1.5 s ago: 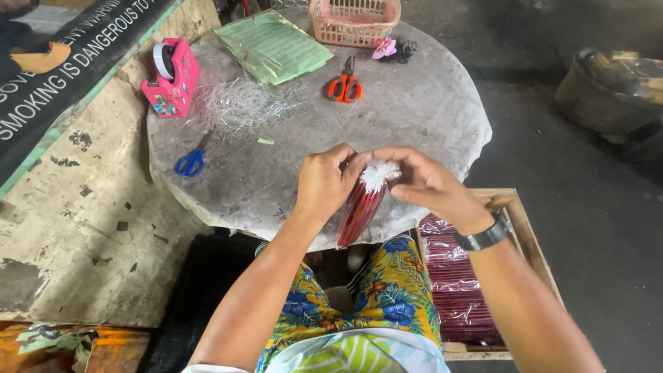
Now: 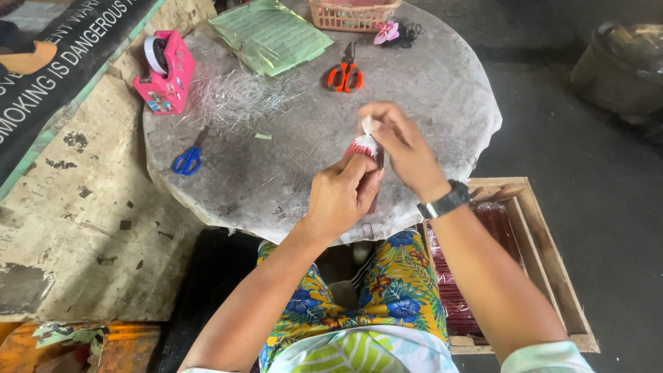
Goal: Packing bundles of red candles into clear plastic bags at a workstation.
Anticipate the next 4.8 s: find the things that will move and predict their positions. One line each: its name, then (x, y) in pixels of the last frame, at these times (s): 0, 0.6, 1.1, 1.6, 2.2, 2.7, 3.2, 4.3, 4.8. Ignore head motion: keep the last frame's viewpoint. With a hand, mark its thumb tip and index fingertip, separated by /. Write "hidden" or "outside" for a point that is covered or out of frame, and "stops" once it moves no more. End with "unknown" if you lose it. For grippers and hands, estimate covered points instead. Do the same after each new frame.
bundle of red candles in clear plastic bag: (366, 166) (362, 184) (358, 176) (364, 181) (361, 181) (361, 181) (356, 181) stops
thin clear plastic tie strip: hidden hidden (339, 120) (365, 130) (366, 130) (369, 129) (364, 133) (371, 175) (375, 176)
left hand: (377, 172)/(369, 174) (362, 146)/(362, 152) (313, 133)/(309, 125) (363, 131)/(364, 129) (368, 119)/(360, 117) (366, 126)/(361, 125) (362, 120)/(366, 127) (367, 130)/(357, 131) (364, 145)/(360, 143)
right hand: (373, 122)/(365, 114) (369, 139)/(365, 136) (371, 125)/(366, 131) (375, 124)/(367, 132) (370, 128)/(368, 132) (379, 126)/(373, 127) (368, 136)/(376, 130) (389, 204)/(369, 204) (382, 164)/(366, 158)

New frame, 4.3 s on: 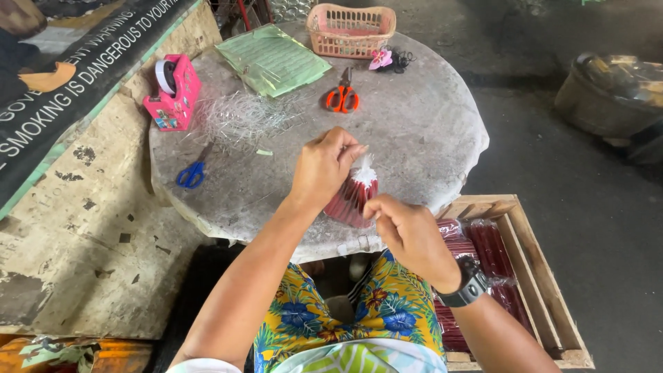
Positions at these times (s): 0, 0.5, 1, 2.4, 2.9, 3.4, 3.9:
thin clear plastic tie strip: (367, 189) (370, 189) (362, 171) (379, 153) (372, 152) (373, 151) (375, 146)
left hand: (363, 148)/(354, 149) (360, 161)/(357, 160) (313, 147)/(308, 149) (375, 148)/(372, 150) (369, 142)/(369, 147) (369, 142)/(369, 149) (372, 146)/(365, 153)
right hand: (383, 215)/(365, 215) (376, 178)/(362, 172) (368, 170)/(364, 167) (379, 152)/(375, 156) (382, 148)/(381, 149) (380, 155)/(382, 150) (384, 158)/(382, 157)

